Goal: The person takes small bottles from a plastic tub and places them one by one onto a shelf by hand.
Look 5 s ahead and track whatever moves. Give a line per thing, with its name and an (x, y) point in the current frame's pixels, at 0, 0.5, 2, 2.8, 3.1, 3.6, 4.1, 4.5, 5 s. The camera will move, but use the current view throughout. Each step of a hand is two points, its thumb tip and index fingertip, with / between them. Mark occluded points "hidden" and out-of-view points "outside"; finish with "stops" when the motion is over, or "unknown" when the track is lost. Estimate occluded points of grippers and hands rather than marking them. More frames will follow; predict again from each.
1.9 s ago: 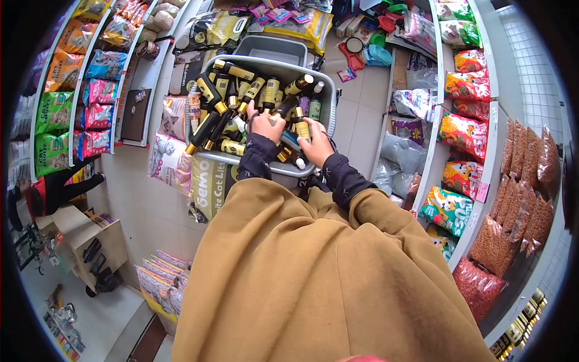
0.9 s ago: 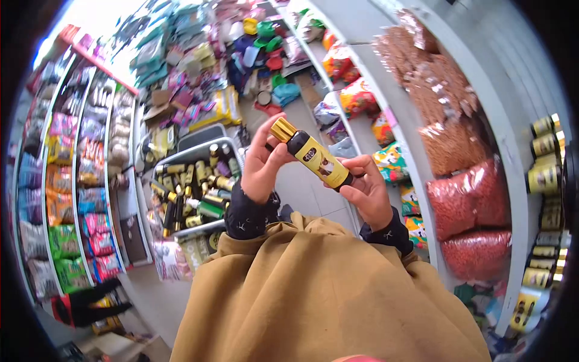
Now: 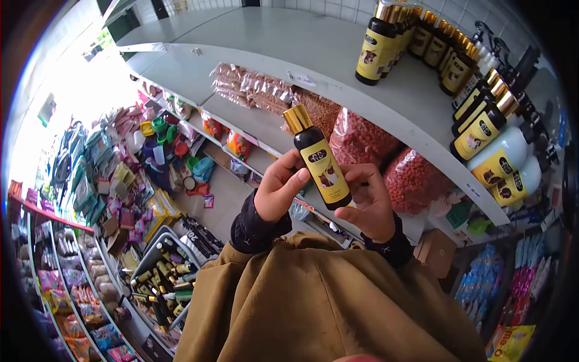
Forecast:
dark bottle with yellow label and gold cap: (318, 158) (327, 153) (350, 185) (404, 134) (433, 37) (451, 75) (467, 82) (464, 82) (457, 78)
left hand: (306, 173)/(317, 153) (304, 160)/(325, 145) (290, 207)/(325, 169) (320, 184)/(364, 129) (361, 170)/(378, 150) (382, 152)/(386, 138) (382, 154)/(385, 139) (381, 157)/(383, 141) (375, 160)/(383, 142)
right hand: (334, 216)/(348, 178) (339, 203)/(347, 170) (362, 181)/(398, 148) (479, 110)/(460, 65) outside (465, 43)/(463, 42) (480, 64)/(475, 65) (482, 61)/(477, 56) (470, 44)/(462, 30)

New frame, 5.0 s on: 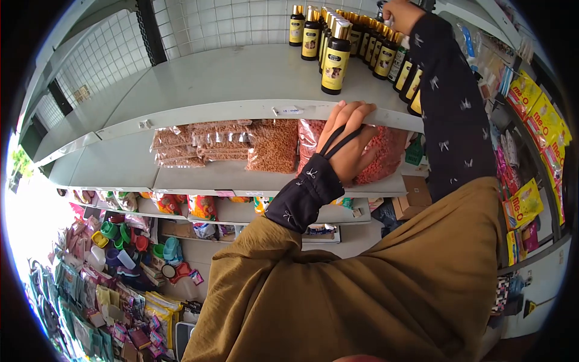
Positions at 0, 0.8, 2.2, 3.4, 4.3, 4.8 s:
dark bottle with yellow label and gold cap: hidden hidden hidden (248, 325) (301, 274) (401, 200)
left hand: (373, 148)/(374, 133) (260, 281)/(258, 275) (242, 358)/outside (272, 341)/(261, 350) (317, 308)/(285, 296) (388, 248)/(370, 215)
right hand: (392, 30)/(383, 21) (302, 250)/(300, 247) (257, 352)/(251, 354) (247, 313)/(233, 311) (313, 259)/(280, 243) (419, 194)/(408, 142)

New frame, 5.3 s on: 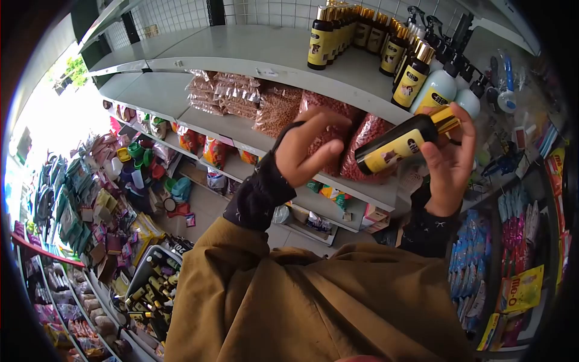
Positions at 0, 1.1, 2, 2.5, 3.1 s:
dark bottle with yellow label and gold cap: (405, 142) (382, 61) (362, 47) (369, 23) (377, 37)
left hand: (346, 158)/(347, 126) (337, 114)/(333, 106) (272, 84)/(271, 64) stops
right hand: (427, 145)/(452, 103) (403, 57)/(419, 24) (380, 37)/(393, 3) (386, 8)/outside (380, 24)/(381, 6)

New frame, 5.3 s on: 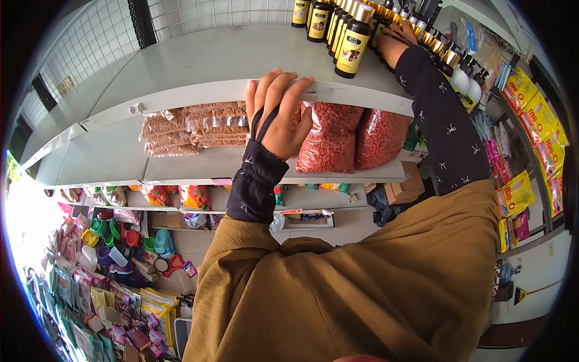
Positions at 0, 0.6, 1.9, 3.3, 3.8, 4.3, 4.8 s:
dark bottle with yellow label and gold cap: hidden hidden (238, 349) (236, 344) (303, 283) (379, 199) (407, 197)
left hand: (304, 109)/(309, 81) (309, 110)/(309, 80) (256, 353)/(250, 352) (247, 347)/(232, 339) (318, 298)/(283, 279) (386, 226)/(364, 191) (392, 223)/(380, 188)
right hand: (387, 43)/(380, 40) (385, 50)/(379, 38) (259, 340)/(243, 338) (262, 344)/(244, 337) (333, 294)/(310, 272) (380, 224)/(369, 194) (413, 198)/(409, 153)

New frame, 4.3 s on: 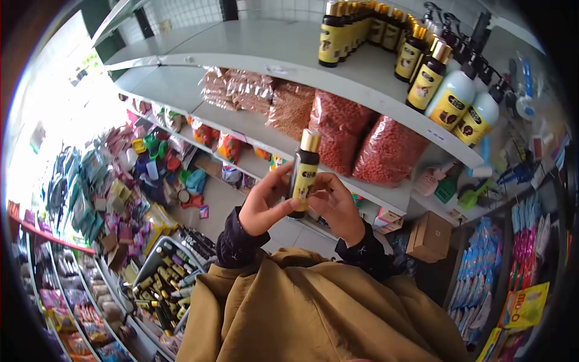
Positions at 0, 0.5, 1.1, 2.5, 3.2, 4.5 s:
dark bottle with yellow label and gold cap: (304, 175) (334, 188) (322, 165) (309, 111) (306, 30) (305, 31)
left hand: (298, 203)/(296, 162) (312, 210)/(322, 173) (288, 205)/(307, 158) (288, 151)/(293, 118) (306, 75)/(303, 54) (306, 81)/(308, 64)
right hand: (304, 206)/(310, 174) (341, 192)/(370, 152) (334, 172)/(373, 129) (324, 130)/(382, 87) (318, 40)/(339, 13) (321, 53)/(349, 21)

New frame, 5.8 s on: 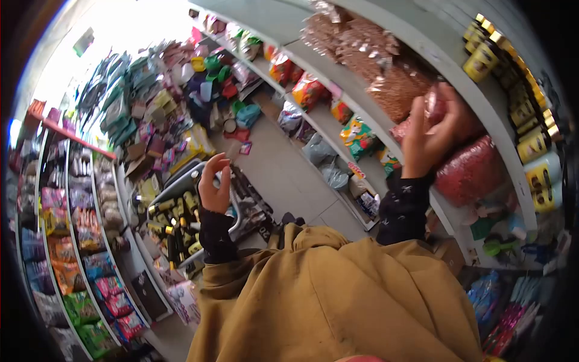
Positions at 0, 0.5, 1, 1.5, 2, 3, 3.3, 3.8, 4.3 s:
dark bottle with yellow label and gold cap: hidden hidden hidden hidden hidden hidden (203, 203) (197, 191) (216, 171)
left hand: (232, 167)/(228, 155) (216, 231)/(209, 226) (204, 216)/(190, 212) (195, 213)/(188, 212) (200, 217)/(192, 214) (192, 216)/(182, 219) (208, 210)/(197, 198) (189, 196)/(180, 180) (201, 164)/(201, 143)
right hand: (421, 96)/(443, 84) (233, 212)/(225, 199) (227, 217)/(218, 206) (227, 210)/(221, 200) (233, 210)/(228, 204) (231, 210)/(228, 205) (217, 190)/(216, 187) (214, 191)/(212, 180) (242, 201)/(239, 172)

